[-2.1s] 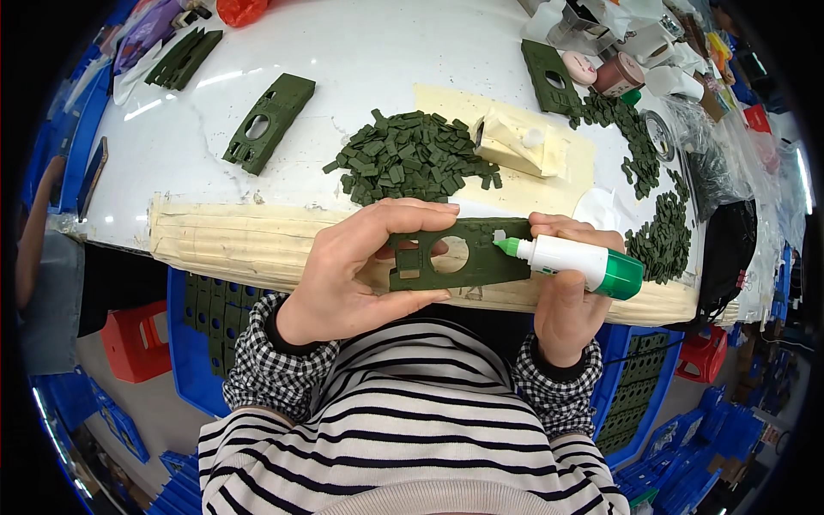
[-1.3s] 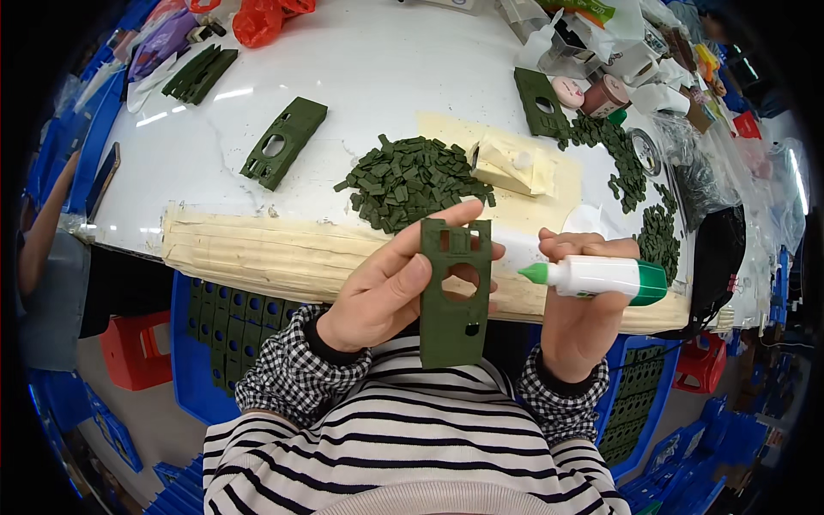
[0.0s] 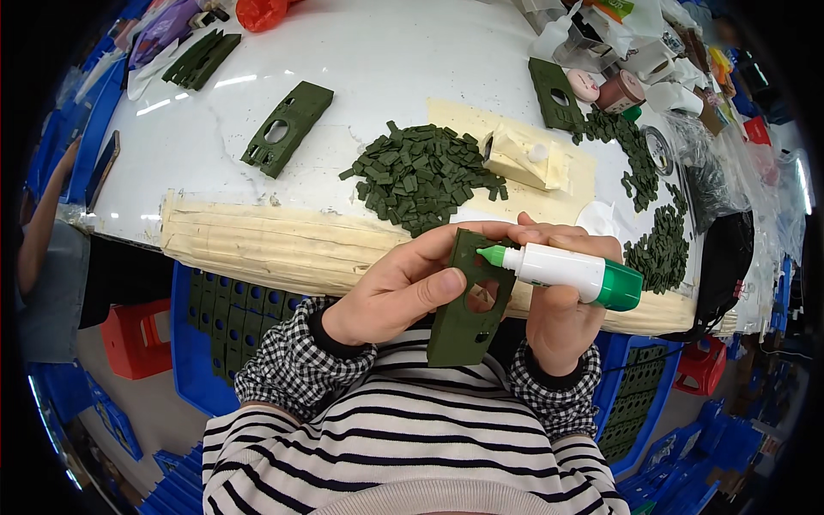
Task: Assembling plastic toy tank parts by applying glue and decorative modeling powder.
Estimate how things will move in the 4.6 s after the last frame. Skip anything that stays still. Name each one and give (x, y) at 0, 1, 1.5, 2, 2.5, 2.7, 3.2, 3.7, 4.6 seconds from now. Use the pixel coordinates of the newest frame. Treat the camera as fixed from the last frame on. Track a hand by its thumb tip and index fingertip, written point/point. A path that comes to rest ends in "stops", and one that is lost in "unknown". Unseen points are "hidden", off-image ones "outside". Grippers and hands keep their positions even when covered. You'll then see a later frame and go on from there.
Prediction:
white and green glue bottle: (566, 272) (563, 275) (563, 274) (562, 276) (598, 274) (595, 274) (592, 274) (591, 273) (586, 278)
right hand: (562, 312)/(557, 239) (560, 316)/(556, 241) (554, 315)/(555, 241) (556, 314)/(555, 240) (614, 301)/(588, 239) (601, 300)/(586, 239) (596, 298)/(583, 235) (594, 297)/(583, 239) (590, 305)/(574, 241)

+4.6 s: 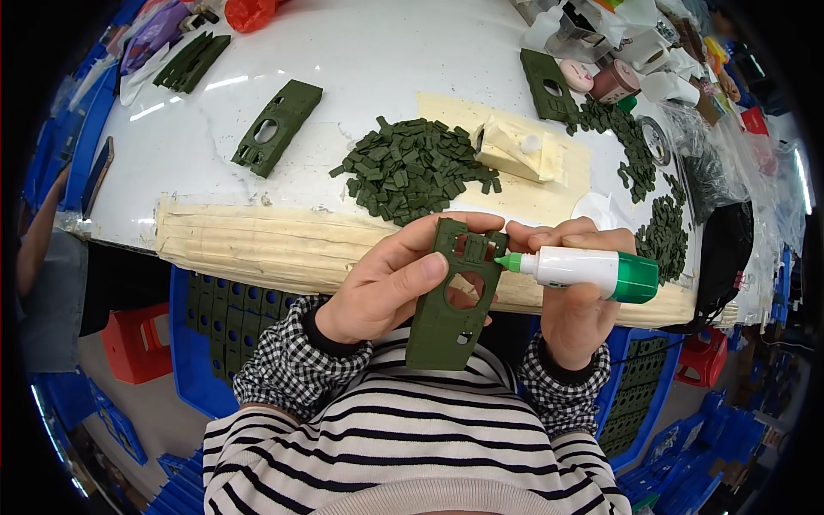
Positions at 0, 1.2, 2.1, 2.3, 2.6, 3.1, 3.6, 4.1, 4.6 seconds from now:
white and green glue bottle: (582, 270) (587, 284) (571, 280) (567, 280) (561, 279) (606, 264) (611, 265) (630, 275) (646, 303)
green plastic tank hull: hidden (410, 300) (429, 311) (429, 311) (428, 310) (363, 289) (197, 119) (228, 122) (228, 122)
white tissue: (597, 210) (597, 210) (597, 210) (597, 210) (597, 210) (597, 210) (597, 210) (597, 210) (597, 235)
right hand: (586, 298)/(569, 233) (601, 316)/(573, 247) unknown

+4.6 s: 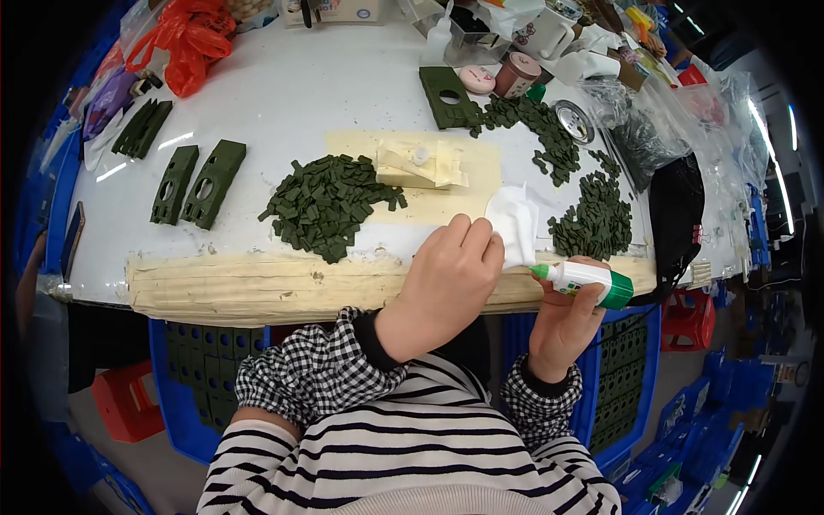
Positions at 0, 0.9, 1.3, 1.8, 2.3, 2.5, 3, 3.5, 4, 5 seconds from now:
white and green glue bottle: (585, 281) (552, 295) (562, 268) (559, 258) (551, 270) (553, 268) (555, 256) (587, 256) (582, 257) (558, 264)
white tissue: (512, 225) (489, 250) (487, 256) (491, 262) (487, 268) (489, 274) (495, 274) (508, 259) (518, 205) (518, 205)
stack of green tank hulls: (142, 129) (142, 129) (142, 129) (142, 129) (142, 129) (142, 129) (142, 129) (142, 129) (142, 129) (146, 172)
left hand: (491, 264)/(493, 240) (495, 257)/(487, 259) (487, 243)/(487, 257) (492, 253)/(502, 246) (487, 251)/(493, 260) (492, 256)/(498, 268) (494, 254)/(504, 261) (501, 265)/(509, 251) (439, 290)/(409, 290) (148, 175)/(130, 156)
right hand: (602, 289)/(586, 258) (543, 319)/(553, 269) (593, 287)/(558, 249) (595, 274)/(557, 239) (584, 284)/(548, 255) (586, 277)/(546, 250) (589, 260)/(546, 239) (616, 266)/(580, 238) (604, 263)/(578, 234) (547, 269)/(547, 245)

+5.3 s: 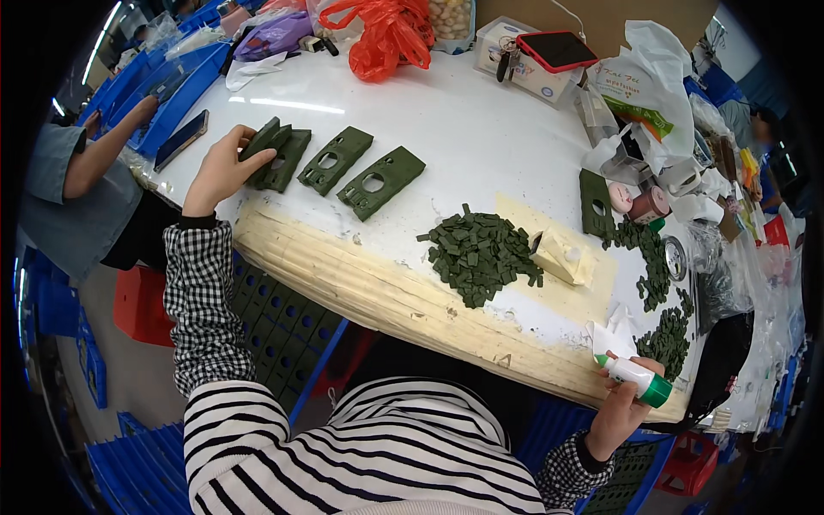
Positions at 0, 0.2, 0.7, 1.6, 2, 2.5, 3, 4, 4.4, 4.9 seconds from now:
white and green glue bottle: (635, 377) (640, 387) (602, 361) (592, 352) (592, 351) (593, 350) (594, 349) (591, 353) (597, 355) (603, 359)
green plastic tank hull: (260, 139) (274, 153) (520, 338) (516, 331) (516, 330) (515, 330) hidden hidden hidden (517, 328)
left hand: (272, 151)/(256, 136) (300, 184)/(274, 143) (503, 364)/(535, 306) (504, 356)/(522, 299) stops
right hand: (633, 383)/(632, 359) (642, 395)/(637, 365) (603, 383)/(597, 335) (590, 362)/(595, 330) stops

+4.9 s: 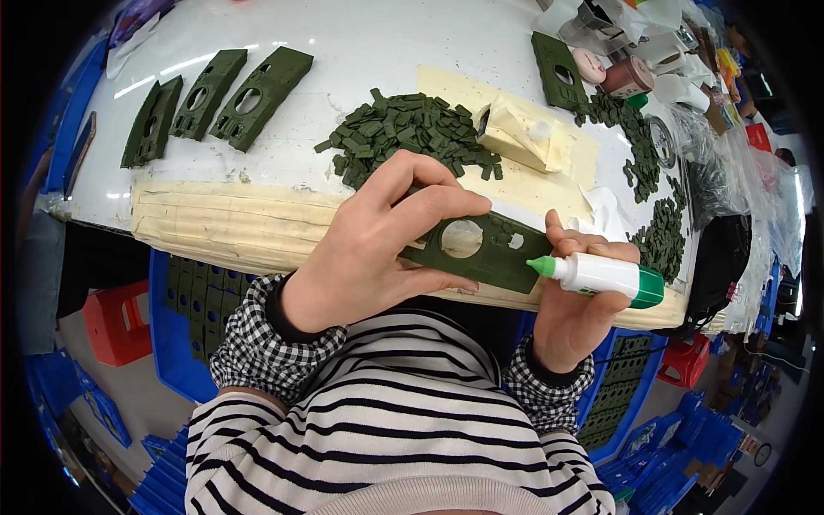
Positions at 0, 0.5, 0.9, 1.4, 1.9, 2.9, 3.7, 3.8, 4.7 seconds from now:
white and green glue bottle: (600, 277) (609, 290) (583, 271) (570, 268) (566, 268) (572, 272) (565, 276) (564, 276) (608, 276)
green plastic tank hull: (474, 245) (458, 253) (476, 284) (470, 299) (471, 299) (469, 300) stops
left hand: (464, 289)/(480, 199) (462, 291)/(456, 136) (471, 294)/(497, 188) (472, 299)/(501, 214) (472, 300)/(500, 213) (470, 303)/(502, 216) (472, 301)/(500, 217) (472, 301)/(500, 217) (470, 310)/(514, 228)
right hand: (623, 305)/(591, 244) (645, 330)/(597, 264) (595, 313)/(577, 228) (572, 298)/(563, 229) (568, 298)/(561, 227) (581, 302)/(564, 234) (578, 314)/(553, 240) (576, 314)/(552, 240) (634, 309)/(599, 240)

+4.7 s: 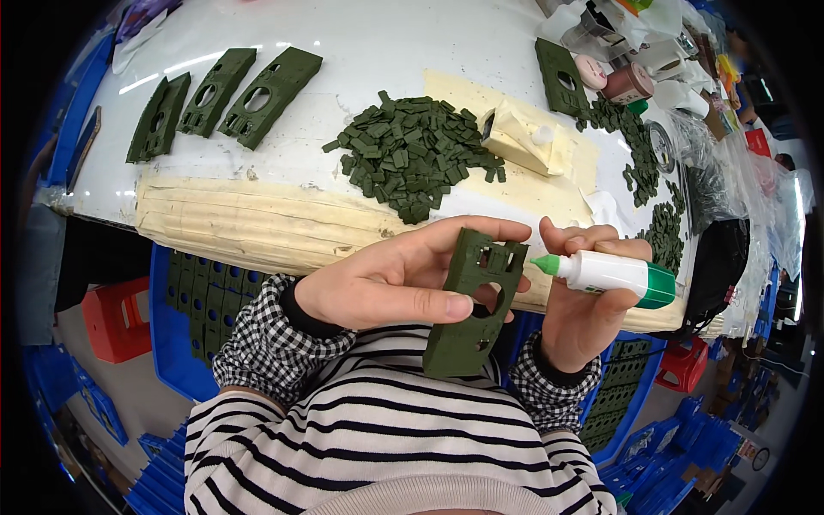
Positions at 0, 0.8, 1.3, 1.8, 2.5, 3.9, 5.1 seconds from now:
white and green glue bottle: (608, 276) (598, 277) (597, 276) (599, 277) (593, 282) (613, 286) (600, 303)
green plastic tank hull: (475, 304) (473, 306) (473, 305) (473, 304) hidden (287, 120) (273, 118)
right hand: (633, 306)/(599, 241) (611, 302)/(592, 245) (606, 301)/(591, 246) (617, 300)/(590, 246) (606, 308)/(587, 251) (641, 306)/(602, 262) (620, 326)/(591, 277)

